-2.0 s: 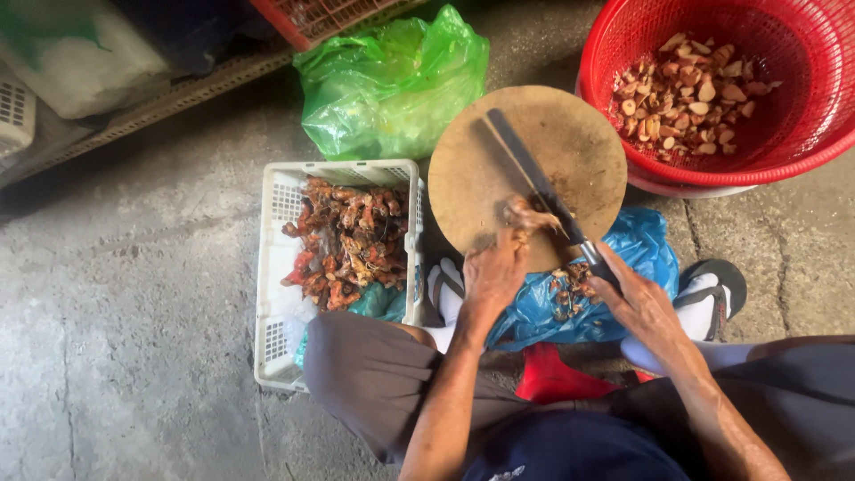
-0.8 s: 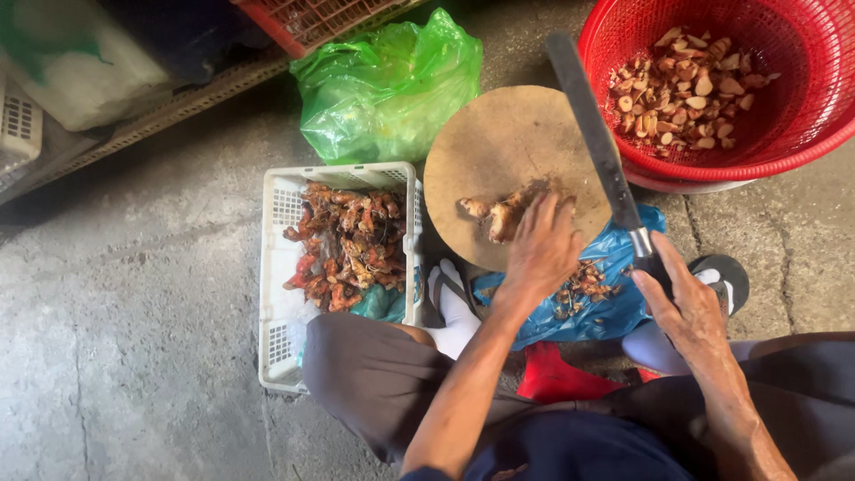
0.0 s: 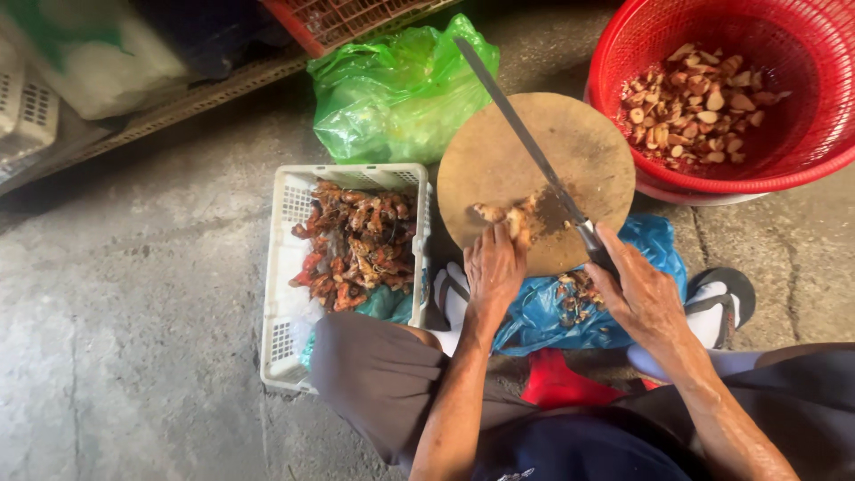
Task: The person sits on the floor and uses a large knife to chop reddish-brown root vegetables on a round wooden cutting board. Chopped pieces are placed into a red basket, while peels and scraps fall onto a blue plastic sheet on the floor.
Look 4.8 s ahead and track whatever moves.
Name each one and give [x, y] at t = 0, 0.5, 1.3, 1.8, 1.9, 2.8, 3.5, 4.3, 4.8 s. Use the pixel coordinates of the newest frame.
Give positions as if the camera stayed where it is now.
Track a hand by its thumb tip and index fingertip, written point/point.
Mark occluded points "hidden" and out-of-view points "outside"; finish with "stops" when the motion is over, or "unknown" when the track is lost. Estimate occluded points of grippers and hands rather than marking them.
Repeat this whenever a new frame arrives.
large knife with black handle: [554, 184] [558, 188] [545, 200] [543, 203] [547, 192] [630, 179] [549, 188] [548, 206] [549, 187]
large knobby reddish-brown root: [513, 218] [529, 218] [526, 220] [523, 222] [525, 222] [521, 233] [524, 225] [526, 227] [532, 225]
left hand: [522, 237]/[508, 228] [535, 247]/[524, 238] [529, 245]/[520, 234] [529, 245]/[519, 236] [529, 246]/[519, 236] [515, 240]/[506, 225] [518, 248]/[501, 235] [524, 256]/[509, 238] [520, 258]/[507, 239]
right hand: [592, 272]/[606, 227] [595, 276]/[606, 232] [585, 276]/[586, 232] [585, 280]/[586, 237] [593, 277]/[598, 233] [648, 243]/[657, 220] [589, 286]/[599, 241] [583, 283]/[588, 239] [587, 279]/[596, 237]

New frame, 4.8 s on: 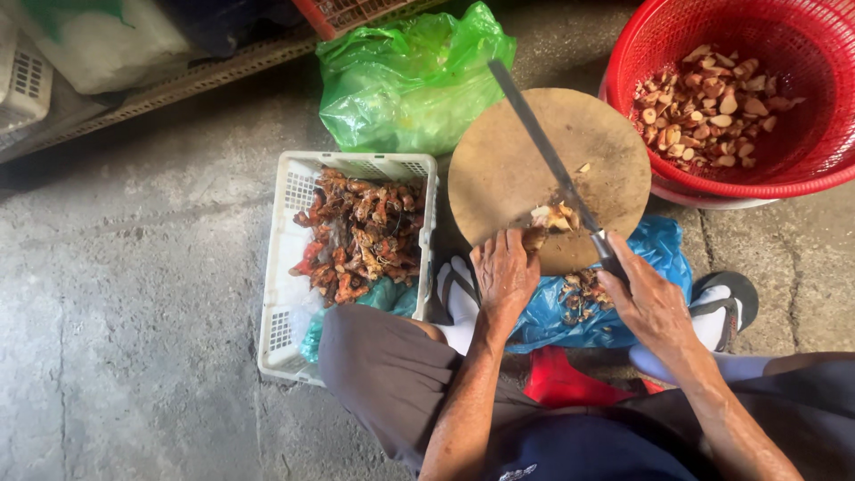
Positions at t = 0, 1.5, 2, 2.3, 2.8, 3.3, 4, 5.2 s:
large knife with black handle: [566, 184] [553, 197] [547, 207] [543, 215] [549, 188] [547, 189] [542, 209] [554, 277]
large knobby reddish-brown root: [546, 222] [542, 224] [545, 230] [543, 241] [538, 227] stops
left hand: [532, 254]/[519, 235] [540, 255]/[526, 236] [544, 257]/[530, 238] [545, 256]/[530, 235] [532, 246]/[520, 218] [534, 244]/[531, 225] [534, 244]/[530, 229] [457, 220]/[461, 214]
right hand: [602, 279]/[613, 237] [596, 281]/[602, 236] [591, 284]/[596, 240] [584, 284]/[583, 238] [591, 277]/[598, 232] [593, 280]/[601, 235] [580, 280]/[582, 235] [621, 354]/[619, 307]

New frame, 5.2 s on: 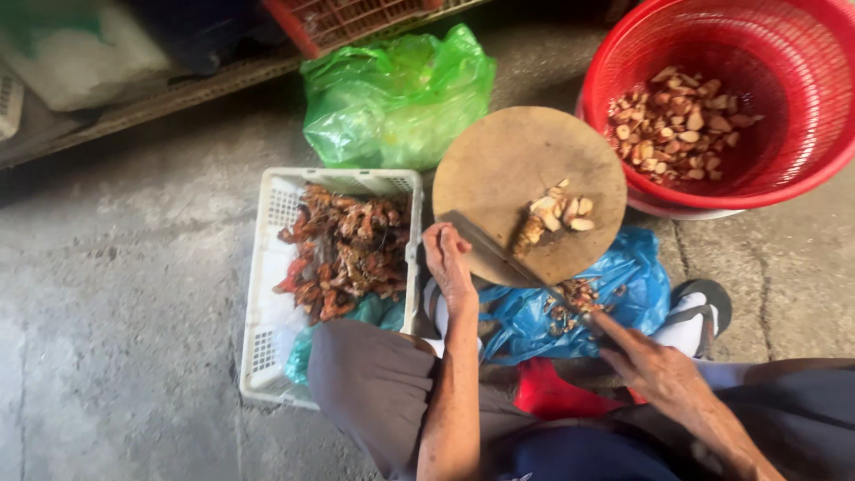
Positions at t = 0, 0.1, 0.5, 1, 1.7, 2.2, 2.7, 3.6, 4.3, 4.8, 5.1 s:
large knife with black handle: [541, 283] [593, 253] [602, 248] [562, 238] [554, 236] [554, 236] [554, 236] [573, 233] [592, 242] [582, 242] [581, 220]
large knobby reddish-brown root: [530, 232] [556, 189] hidden hidden hidden hidden hidden hidden hidden hidden hidden
slender reddish-brown root: hidden hidden hidden hidden hidden hidden hidden hidden [320, 293] [528, 231] [540, 235]
round red plastic basket: [724, 96] [724, 96] [724, 96] [724, 96] [732, 110] [747, 136] [732, 138] hidden hidden [750, 144] [750, 144]
left hand: [446, 230]/[450, 224] [449, 232]/[454, 227] [487, 239]/[491, 231] [533, 253]/[534, 248] [529, 251]/[531, 248] [528, 247]/[532, 244] [534, 241]/[535, 241] [319, 299]/[308, 298] [311, 297]/[321, 290] [520, 247]/[507, 233] [544, 254]/[544, 241]
right hand: [607, 356]/[603, 311] [637, 332]/[643, 290] [631, 323]/[642, 281] [603, 316]/[601, 274] [659, 233]/[658, 189] [686, 246]/[670, 214] [687, 254]/[682, 212] [622, 298]/[622, 266] [635, 305]/[637, 278] [616, 324]/[628, 288] [609, 310]/[627, 267]

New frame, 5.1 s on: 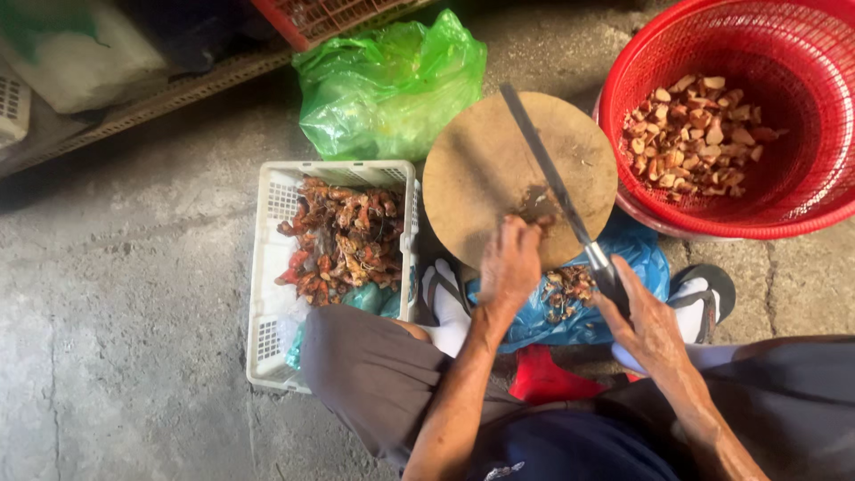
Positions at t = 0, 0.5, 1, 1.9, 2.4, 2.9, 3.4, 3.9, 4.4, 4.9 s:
large knife with black handle: [568, 208] [549, 210] [546, 206] [545, 214] [540, 221] [660, 185] [568, 190] [557, 210] [547, 214] [548, 194]
right hand: [597, 300]/[618, 256] [581, 286]/[596, 246] [583, 281]/[589, 239] [583, 288]/[592, 245] [575, 299]/[586, 256] [659, 263]/[680, 226] [603, 285]/[617, 241] [598, 290]/[609, 246] [589, 291]/[596, 249] [594, 282]/[605, 239]

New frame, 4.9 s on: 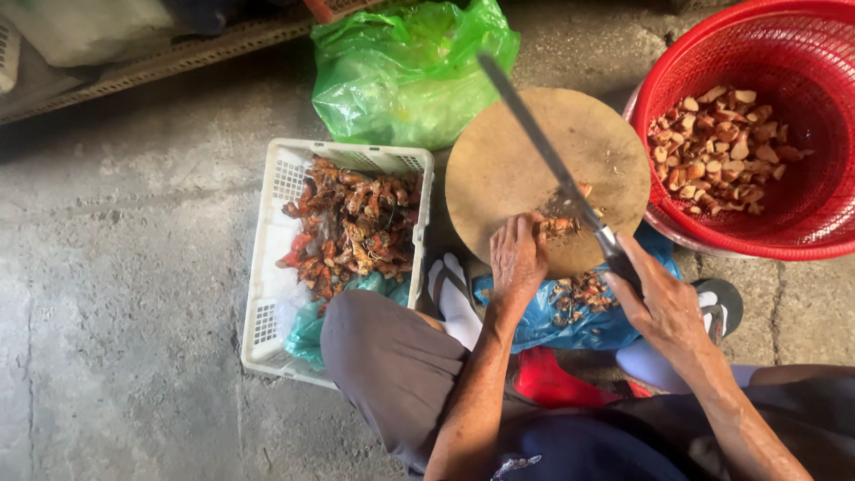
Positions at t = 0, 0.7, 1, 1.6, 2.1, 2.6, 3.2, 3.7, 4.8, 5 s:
large knife with black handle: [572, 191] [559, 219] [580, 193] [667, 194] [702, 212] outside [573, 231] [585, 222] [564, 211] [559, 206]
left hand: [541, 234]/[539, 218] [546, 237]/[542, 220] [546, 238]/[542, 223] [549, 236]/[543, 221] [603, 266]/[612, 245] [723, 218]/[714, 184] [546, 230]/[540, 213] [547, 212]/[544, 203] [560, 232]/[553, 210] [562, 237]/[552, 213]
right hand: [611, 283]/[625, 239] [598, 292]/[606, 249] [612, 294]/[630, 248] [671, 268]/[685, 234] [708, 302]/[732, 258] [849, 321]/outside [607, 311]/[617, 269] [616, 308]/[630, 265] [596, 285]/[602, 243] [599, 288]/[605, 246]

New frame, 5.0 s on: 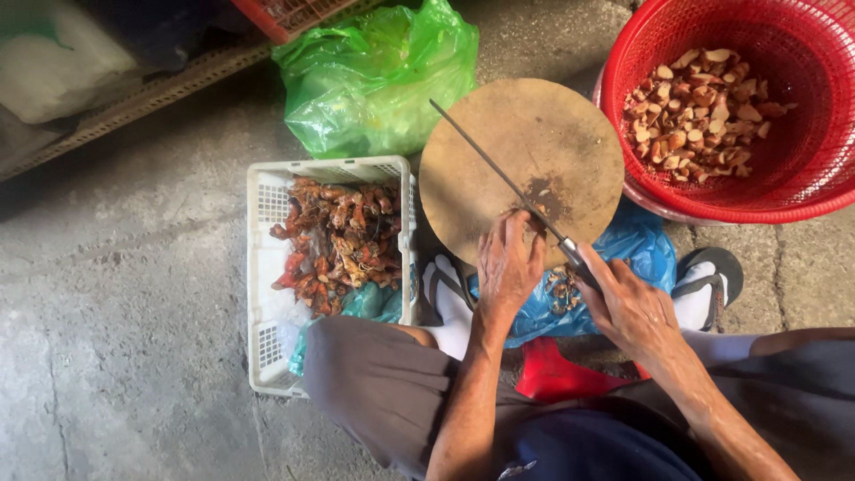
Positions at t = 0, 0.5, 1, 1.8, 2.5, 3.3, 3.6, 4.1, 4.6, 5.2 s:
large knife with black handle: [532, 208] [552, 202] [575, 212] [633, 200] [558, 206] [523, 206] [527, 206] [530, 186] [531, 200] [531, 191]
slender reddish-brown root: [529, 220] [530, 210] [536, 206] [495, 208] [524, 214] stops
left hand: [538, 239]/[525, 216] [507, 226]/[501, 210] [528, 228]/[522, 204] [569, 222]/[570, 194] [517, 224]/[510, 209] [526, 230]/[519, 217] stops
right hand: [580, 287]/[581, 245] [592, 285]/[604, 240] [611, 296]/[622, 250] [659, 287]/[669, 242] [598, 289]/[608, 245] [577, 283]/[576, 240] [579, 281]/[577, 236] [581, 274]/[587, 229] [580, 278]/[582, 233] [576, 272]/[582, 228]

